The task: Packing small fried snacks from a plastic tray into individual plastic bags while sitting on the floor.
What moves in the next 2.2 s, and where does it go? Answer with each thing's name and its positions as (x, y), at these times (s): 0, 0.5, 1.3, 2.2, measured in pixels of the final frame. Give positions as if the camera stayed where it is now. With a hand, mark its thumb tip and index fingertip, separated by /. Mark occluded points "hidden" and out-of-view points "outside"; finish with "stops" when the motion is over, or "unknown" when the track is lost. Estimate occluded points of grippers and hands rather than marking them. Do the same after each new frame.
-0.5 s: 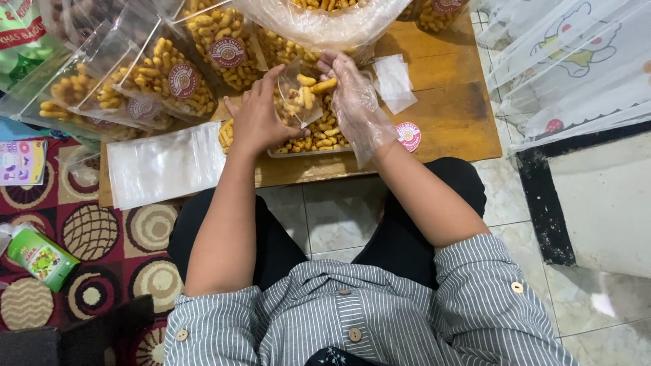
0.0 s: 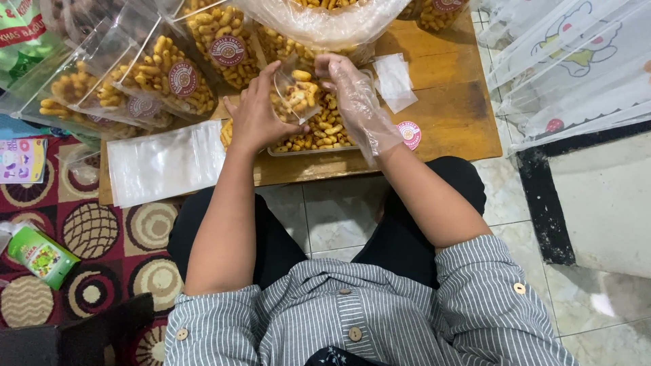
clear plastic bag of fried snacks: (295, 98) (295, 107) (283, 103) (263, 72)
left hand: (307, 133)/(278, 62) (302, 141)/(297, 70) (277, 137)/(282, 82) (278, 107)/(250, 56)
right hand: (330, 65)/(313, 63) (307, 105)/(298, 106) (307, 99)/(303, 95) (292, 126)/(291, 88)

